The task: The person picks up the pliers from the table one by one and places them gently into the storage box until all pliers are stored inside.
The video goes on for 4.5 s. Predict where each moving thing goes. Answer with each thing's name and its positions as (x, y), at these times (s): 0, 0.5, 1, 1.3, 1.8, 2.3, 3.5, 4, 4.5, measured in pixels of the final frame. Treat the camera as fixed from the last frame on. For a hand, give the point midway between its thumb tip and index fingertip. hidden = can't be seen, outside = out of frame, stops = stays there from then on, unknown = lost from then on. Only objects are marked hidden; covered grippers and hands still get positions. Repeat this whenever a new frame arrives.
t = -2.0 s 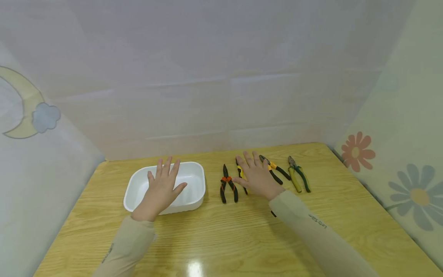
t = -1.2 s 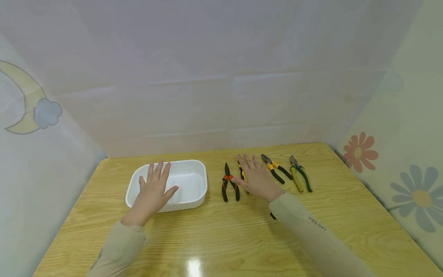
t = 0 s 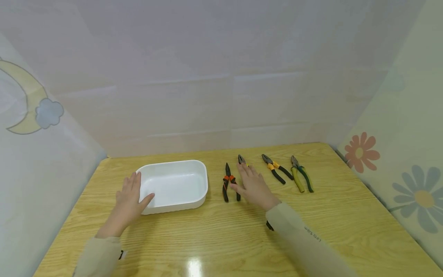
left hand: (149, 185) (143, 185) (136, 185) (134, 185) (131, 187) stops

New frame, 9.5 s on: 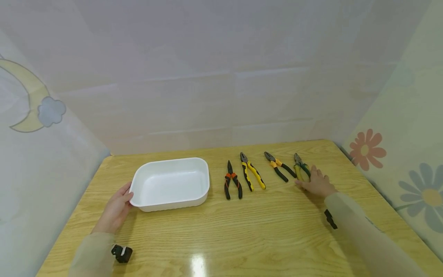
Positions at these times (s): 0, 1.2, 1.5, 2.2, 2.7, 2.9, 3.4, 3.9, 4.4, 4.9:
green and yellow pliers: (301, 168) (302, 168) (306, 169) (297, 161) (285, 161) (283, 160) (275, 160) (264, 160) (253, 162) (245, 163)
right hand: (311, 174) (309, 186) (314, 182) (304, 166) (291, 166) (289, 165) (284, 167) (274, 167) (266, 169) (256, 169)

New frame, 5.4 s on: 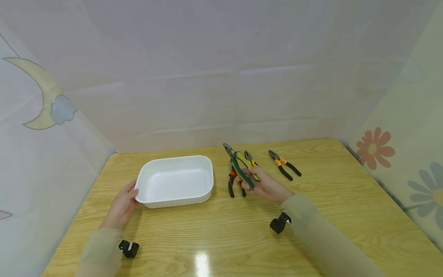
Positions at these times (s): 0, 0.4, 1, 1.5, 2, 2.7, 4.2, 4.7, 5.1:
green and yellow pliers: (237, 162) (230, 164) (218, 166) (210, 168) (200, 166) (191, 171) (180, 187) stops
right hand: (247, 170) (241, 171) (229, 173) (220, 178) (211, 175) (203, 173) (198, 193) (199, 188) (196, 181)

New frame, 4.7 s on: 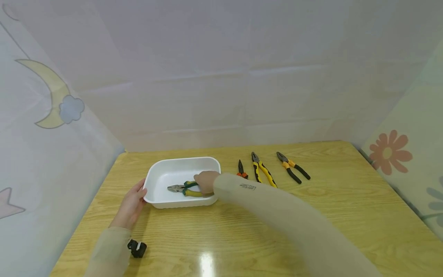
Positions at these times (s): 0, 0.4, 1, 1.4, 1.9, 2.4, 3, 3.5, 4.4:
right hand: (205, 189) (202, 183) (206, 179) (214, 177) (224, 175) (228, 174) (240, 174) (253, 174) (266, 174)

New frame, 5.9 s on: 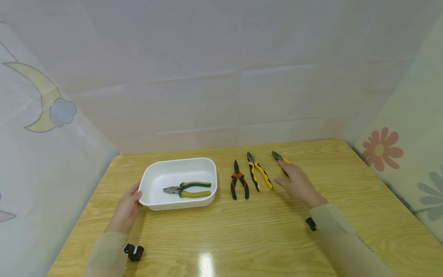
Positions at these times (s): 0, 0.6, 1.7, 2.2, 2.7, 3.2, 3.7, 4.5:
right hand: (282, 171) (285, 170) (292, 169) (295, 169) (296, 169) (297, 170) (298, 173) (295, 177)

